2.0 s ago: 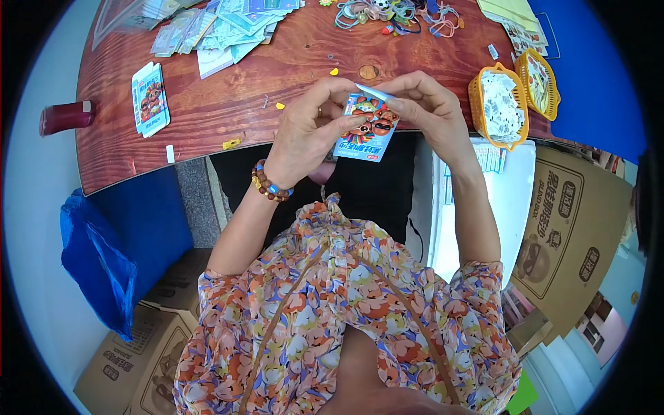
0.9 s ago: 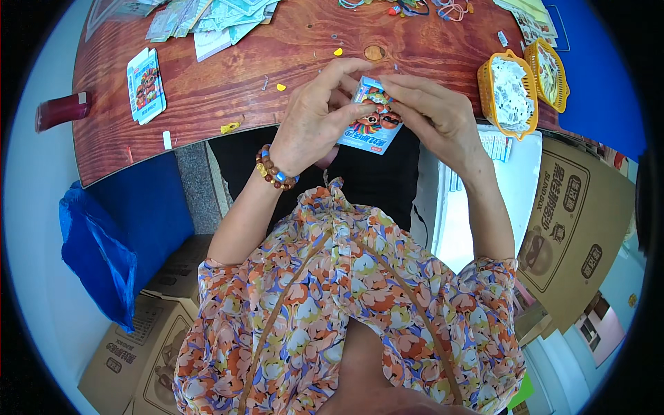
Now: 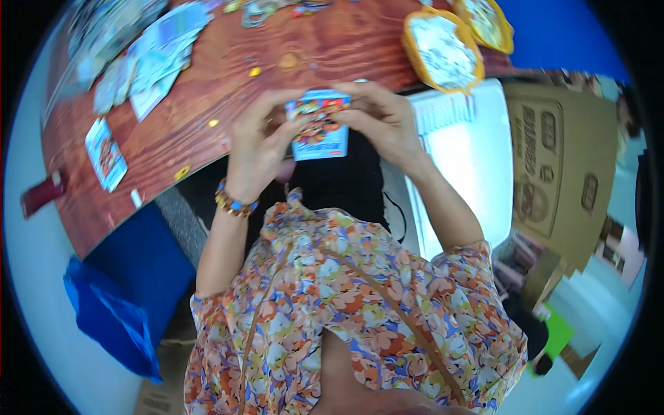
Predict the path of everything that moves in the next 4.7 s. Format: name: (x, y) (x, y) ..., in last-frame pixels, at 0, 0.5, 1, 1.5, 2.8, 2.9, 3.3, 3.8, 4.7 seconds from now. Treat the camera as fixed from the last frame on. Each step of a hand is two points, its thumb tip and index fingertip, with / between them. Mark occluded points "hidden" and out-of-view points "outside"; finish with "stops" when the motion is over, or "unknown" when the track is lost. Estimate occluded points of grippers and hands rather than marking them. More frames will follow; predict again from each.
small blue cartoon box: (319, 126) (322, 137) (321, 147) (453, 132) hidden hidden (433, 148) stops
left hand: (305, 120)/(303, 96) (319, 130)/(323, 105) (318, 139)/(324, 115) (334, 143)/(338, 112) (270, 177)/(269, 155) (277, 171)/(278, 148) (278, 162)/(278, 144) (280, 168)/(281, 149) (288, 168)/(288, 148)
right hand: (341, 118)/(331, 87) (345, 147)/(337, 137) (342, 158)/(330, 144) (462, 155)/(458, 145) (421, 125)/(431, 117) (428, 128)/(437, 118) (367, 154)/(370, 136) (324, 169)/(321, 154) (314, 175)/(312, 166)

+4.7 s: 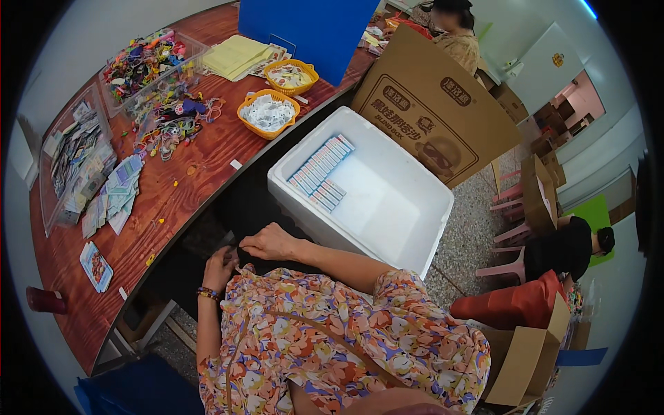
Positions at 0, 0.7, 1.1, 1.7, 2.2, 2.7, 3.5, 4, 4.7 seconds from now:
small blue cartoon box: (98, 267) (98, 267) (98, 267) (98, 267) (105, 260) (106, 259) (149, 210) (146, 206) (166, 196)
left hand: (235, 261)/(229, 247) (242, 260)/(237, 244) (241, 258)/(234, 244) (143, 243)/(135, 236) (121, 265)/(94, 270) (103, 269)/(89, 266) (165, 227)/(132, 211) (171, 216)/(139, 208) (166, 204)/(161, 198)
right hand: (247, 249)/(245, 246) (250, 256)/(249, 255) (251, 259)/(251, 257) (238, 243)/(233, 243) (232, 250)/(231, 250) (200, 244)/(195, 248) (162, 196)/(160, 198) (167, 177)/(163, 168) (183, 182)/(174, 171)

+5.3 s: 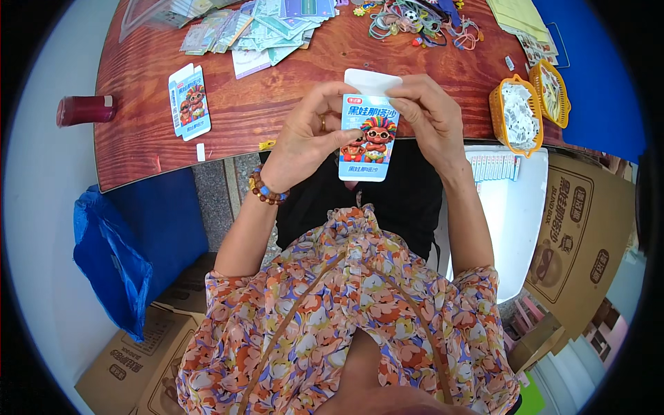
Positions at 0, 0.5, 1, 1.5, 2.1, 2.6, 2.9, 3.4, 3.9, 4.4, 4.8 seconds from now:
small blue cartoon box: (369, 131) (377, 142) (385, 142) (386, 149) (386, 148) (390, 154) (388, 153) (391, 152) (395, 159) stops
left hand: (360, 133)/(357, 89) (365, 141)/(367, 101) (371, 144)/(367, 95) (374, 146)/(369, 95) (377, 144)/(379, 89) (379, 149)/(392, 102) (380, 149)/(390, 102) (382, 147)/(396, 107) (386, 154)/(397, 111) (389, 146)/(387, 88) (387, 148)/(397, 111)
right hand: (395, 102)/(388, 94) (409, 99)/(401, 94) (411, 110)/(397, 105) (409, 119)/(397, 107) (411, 125)/(401, 107) (416, 124)/(403, 112) (416, 130)/(405, 114) (417, 138)/(411, 118) (413, 138)/(405, 120) (411, 138)/(408, 114) (416, 139)/(411, 123)

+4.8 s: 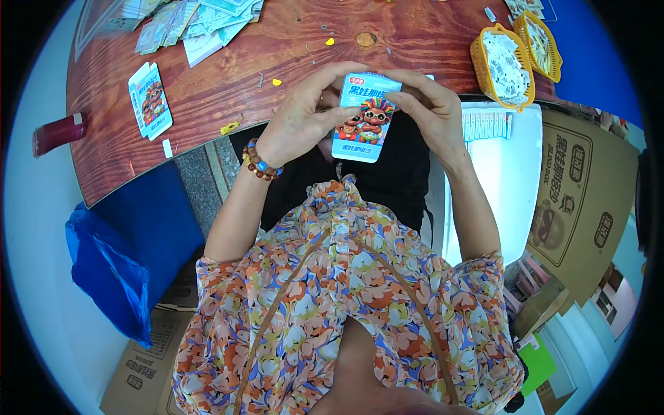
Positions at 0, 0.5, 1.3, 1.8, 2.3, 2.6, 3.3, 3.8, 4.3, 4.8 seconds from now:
small blue cartoon box: (365, 116) (358, 99) (242, 71) (237, 70) (251, 66) (272, 43) (303, 44) (320, 36) (387, 64) (387, 68)
blue illustrated card: hidden hidden outside outside outside outside (329, 25) (334, 18) (399, 56) (399, 61)
left hand: (358, 111)/(365, 69) (331, 79)/(332, 48) (279, 93)/(220, 60) (272, 94)/(216, 63) (274, 92)/(221, 58) (284, 71)/(238, 28) (310, 73)/(274, 15) (335, 72)/(298, 16) (382, 101)/(366, 33) (381, 106)/(370, 34)
right hand: (390, 98)/(383, 80) (391, 73)/(380, 65) outside outside outside outside (349, 1)/(357, 12) (373, 34)/(354, 19) (502, 57)/(502, 52) (509, 57)/(508, 61)

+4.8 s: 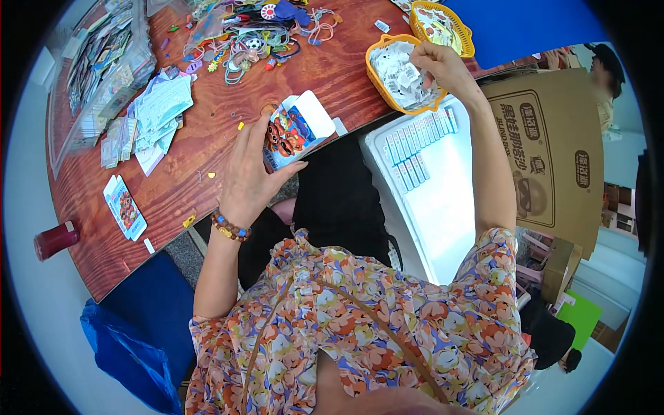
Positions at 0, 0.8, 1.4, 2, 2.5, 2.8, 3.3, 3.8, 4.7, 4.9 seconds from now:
small blue cartoon box: (293, 132) (305, 127) (307, 121) (344, 103) (336, 106) (329, 100) (288, 117) (286, 120) (264, 111) (236, 129)
blue illustrated card: (300, 121) (312, 117) (315, 110) (352, 95) (342, 92) (336, 91) (293, 107) (290, 111) (265, 99) (237, 118)
small white sachet: hidden hidden (424, 59) (410, 73) hidden hidden hidden hidden hidden hidden
small pale paper sticker: hidden hidden hidden hidden hidden hidden hidden (436, 18) (266, 86) hidden
left hand: (300, 166)/(268, 109) (309, 160)/(278, 109) (311, 154)/(281, 102) (337, 135)/(317, 88) (337, 135)/(312, 86) (331, 132)/(301, 86) (305, 145)/(267, 104) (304, 146)/(263, 106) (283, 138)/(233, 103) (261, 149)/(209, 120)
right hand: (412, 60)/(414, 64) (421, 63)/(419, 60) (422, 57)/(422, 57) (409, 64)/(404, 70) (352, 84)/(353, 78) (384, 53)/(373, 45) (432, 19)/(429, 11) (443, 18)/(445, 17) (282, 85)/(274, 76) (288, 44)/(286, 37)

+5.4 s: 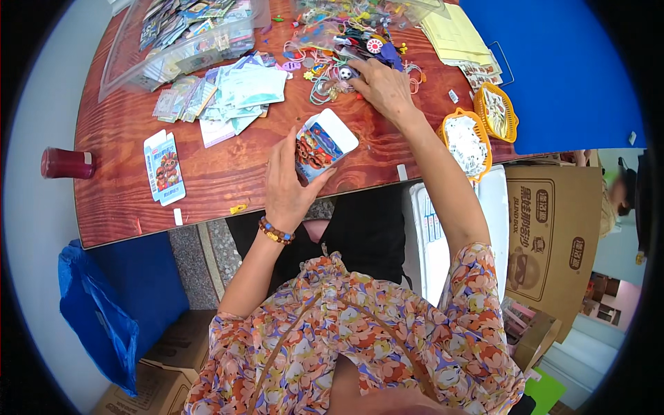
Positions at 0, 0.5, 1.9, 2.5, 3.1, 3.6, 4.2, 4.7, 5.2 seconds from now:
small blue cartoon box: (322, 145) (321, 141) (315, 142) (335, 133) (344, 129) (344, 127) (345, 132) (345, 130) (355, 139)
blue illustrated card: (327, 138) (326, 133) (320, 133) (340, 125) (352, 119) (350, 113) hidden hidden (362, 130)
soccer ball trinket: (345, 73) (352, 88) hidden hidden hidden hidden hidden hidden hidden
lilac elastic hair tie: hidden hidden (381, 70) (408, 83) (356, 114) (353, 112) hidden hidden hidden
left hand: (330, 169)/(294, 126) (330, 168)/(297, 123) (323, 165)/(291, 123) (332, 161)/(307, 115) (346, 156)/(322, 110) (339, 155)/(321, 109) (342, 158)/(324, 110) (346, 158)/(324, 111) (356, 167)/(336, 121)
right hand: (351, 80)/(352, 66) (355, 101)/(353, 83) (391, 56)/(386, 60) (422, 69)/(411, 67) (378, 107)/(371, 102) (373, 118)/(371, 102) (365, 123)/(358, 106) (372, 129)/(361, 106) (436, 122)/(427, 99)

